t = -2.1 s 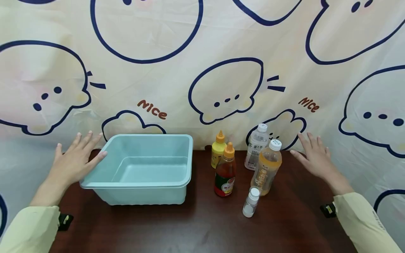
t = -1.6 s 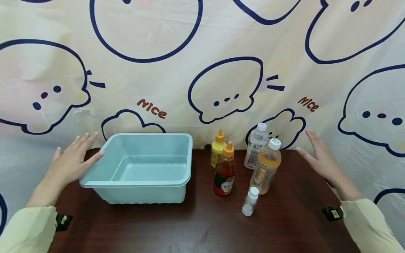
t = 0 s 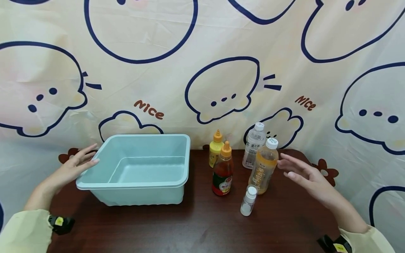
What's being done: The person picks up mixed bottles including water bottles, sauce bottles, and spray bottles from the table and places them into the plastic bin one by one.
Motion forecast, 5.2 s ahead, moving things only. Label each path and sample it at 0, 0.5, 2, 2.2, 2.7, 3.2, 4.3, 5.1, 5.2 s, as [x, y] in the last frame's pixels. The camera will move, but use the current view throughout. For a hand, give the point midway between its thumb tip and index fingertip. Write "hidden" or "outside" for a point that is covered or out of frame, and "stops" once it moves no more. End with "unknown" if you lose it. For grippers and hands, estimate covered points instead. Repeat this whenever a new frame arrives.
small clear bottle with white cap: [249, 201] [249, 201] [249, 201] [249, 201] [248, 201] [244, 201] [232, 193] [223, 183] [222, 182]
left hand: [93, 151] [94, 154] [95, 159] stops
right hand: [280, 163] [266, 173] [243, 188] [242, 190] [242, 192] [239, 191] [227, 181] [217, 169] [216, 168]

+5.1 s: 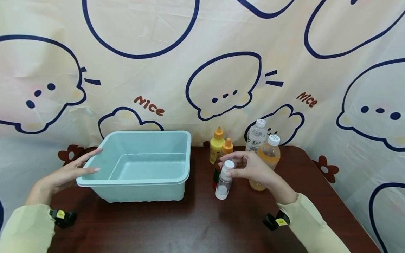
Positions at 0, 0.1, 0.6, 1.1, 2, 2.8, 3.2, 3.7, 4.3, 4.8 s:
small clear bottle with white cap: [225, 180] [224, 179] [217, 172] [212, 162] [196, 154] [184, 151] [177, 151] [169, 149] [158, 151] [146, 151]
right hand: [219, 167] [217, 166] [212, 157] [205, 146] [190, 137] [177, 134] [170, 134] [161, 132] [149, 135] [134, 136]

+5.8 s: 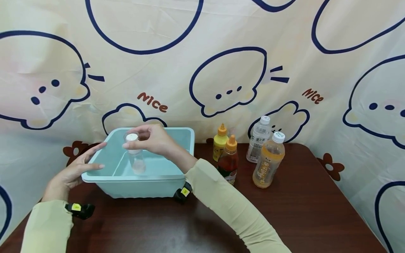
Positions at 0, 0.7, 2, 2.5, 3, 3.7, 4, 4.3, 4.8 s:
small clear bottle with white cap: [135, 154] [129, 157] [124, 165] [122, 169] [122, 171] stops
right hand: [121, 140] [112, 146] [111, 157] [111, 163] [111, 168] stops

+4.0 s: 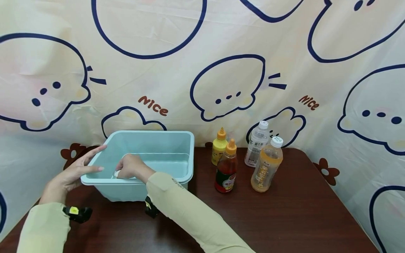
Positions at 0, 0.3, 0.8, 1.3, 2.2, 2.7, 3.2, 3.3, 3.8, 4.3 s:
right hand: [113, 173] [113, 173] [112, 171] [119, 163] [126, 151] [134, 148] [145, 143] [148, 142] [163, 135] [180, 128]

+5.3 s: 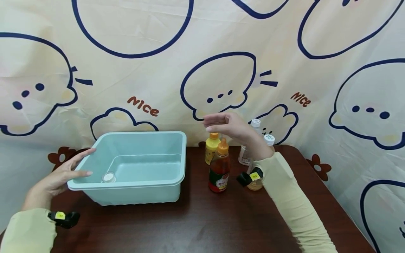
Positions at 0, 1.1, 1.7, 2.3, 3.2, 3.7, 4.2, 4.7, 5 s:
red sauce bottle with orange cap: [220, 169] [220, 169] [220, 169] [220, 169] [219, 169] [219, 168] [217, 168] [214, 164] [211, 159]
right hand: [202, 124] [217, 131] [219, 138] [215, 146] [215, 148] [214, 149] [212, 147] [209, 141] [206, 136]

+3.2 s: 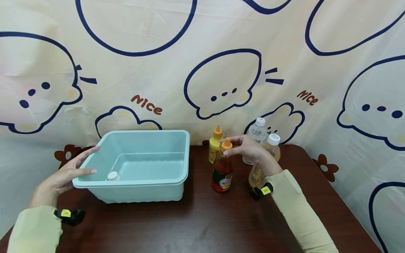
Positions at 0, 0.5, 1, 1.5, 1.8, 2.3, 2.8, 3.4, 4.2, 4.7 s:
red sauce bottle with orange cap: [223, 169] [222, 168] [220, 167] [218, 163] [215, 159] [212, 153] [211, 147] [209, 142] [205, 132] [199, 128]
right hand: [219, 147] [218, 148] [215, 146] [212, 141] [210, 135] [206, 127] [204, 121] [201, 114] [197, 102] [191, 96]

